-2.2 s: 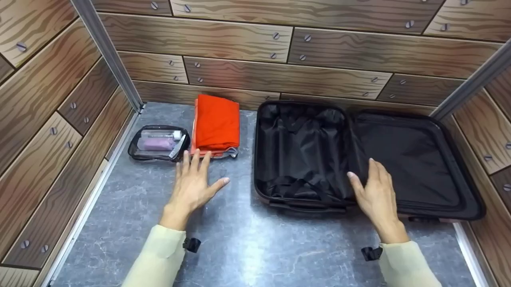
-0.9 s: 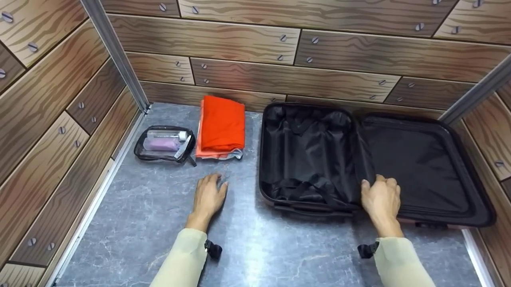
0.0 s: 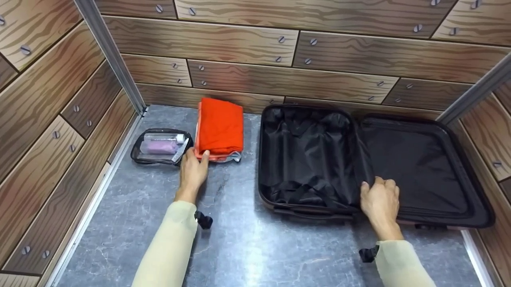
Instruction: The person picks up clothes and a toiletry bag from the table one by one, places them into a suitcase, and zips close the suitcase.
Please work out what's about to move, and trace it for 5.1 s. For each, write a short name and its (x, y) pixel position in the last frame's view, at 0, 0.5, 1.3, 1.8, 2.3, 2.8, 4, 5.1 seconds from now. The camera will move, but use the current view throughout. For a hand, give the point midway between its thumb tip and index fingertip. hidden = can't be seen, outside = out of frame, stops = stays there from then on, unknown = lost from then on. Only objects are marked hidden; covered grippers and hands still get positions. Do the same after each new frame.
bright red-orange folded garment: (221, 125) (221, 125) (226, 133) (225, 145) (223, 155) (222, 156) (225, 151) (268, 129)
left hand: (209, 154) (214, 149) (219, 155) (217, 167) (214, 177) (207, 172) (219, 147) (262, 123)

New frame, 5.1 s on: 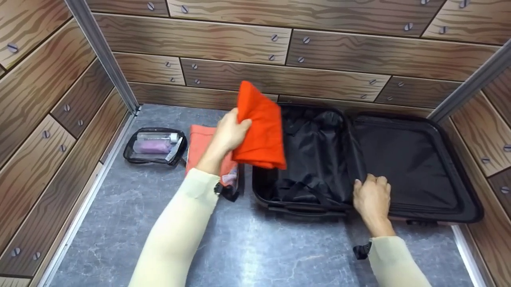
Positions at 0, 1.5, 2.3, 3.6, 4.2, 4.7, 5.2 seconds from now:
bright red-orange folded garment: (261, 128) (285, 157) (286, 155) (280, 154) stops
left hand: (256, 122) (280, 146) (278, 146) (294, 169) (291, 168) (287, 162) (255, 155)

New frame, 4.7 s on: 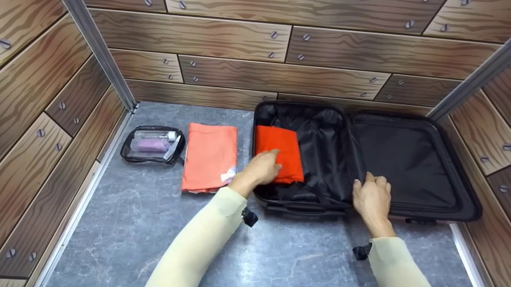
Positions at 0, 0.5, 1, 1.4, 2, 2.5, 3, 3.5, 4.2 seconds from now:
salmon pink folded garment: (211, 157) (211, 157) (211, 157) (211, 157) (212, 157) (212, 154) (212, 156) (213, 154) (217, 146)
left hand: (287, 160) (254, 154) (207, 153) (197, 161) (201, 164) (201, 156) (208, 161) (208, 156) (217, 143)

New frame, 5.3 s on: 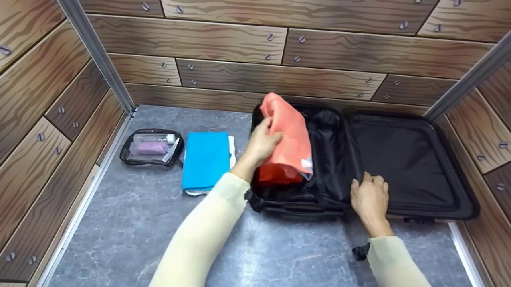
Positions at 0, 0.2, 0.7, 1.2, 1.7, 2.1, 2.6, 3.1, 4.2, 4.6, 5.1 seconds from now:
salmon pink folded garment: (287, 135) (294, 139) (284, 154) (282, 154) stops
left hand: (288, 133) (294, 136) (283, 151) (277, 146) (289, 161) (289, 168) (290, 167) (286, 167) (207, 159) (201, 169) (203, 163)

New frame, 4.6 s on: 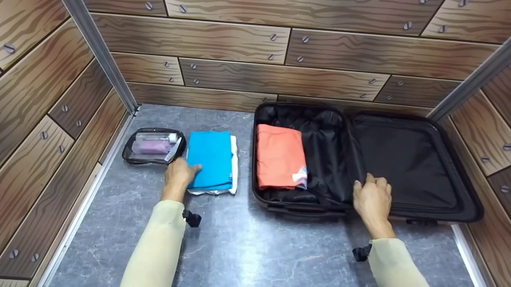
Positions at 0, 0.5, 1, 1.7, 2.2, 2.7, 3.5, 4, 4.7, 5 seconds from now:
blue folded garment: (209, 160) (210, 158) (208, 159) (208, 159) (210, 156) (212, 152) (231, 128) (273, 125) (290, 146) (285, 150)
left hand: (203, 169) (205, 163) (205, 161) (202, 162) (203, 156) (206, 149) (230, 125) (270, 124) (286, 143) (274, 150)

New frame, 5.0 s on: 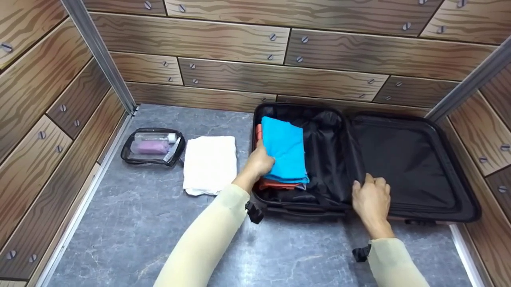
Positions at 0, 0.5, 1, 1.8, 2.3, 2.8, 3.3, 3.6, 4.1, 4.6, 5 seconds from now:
left hand: (273, 151) (288, 160) (294, 174) (292, 167) (289, 168) (279, 155) (230, 148) (207, 162) (206, 172) (204, 165) (200, 172)

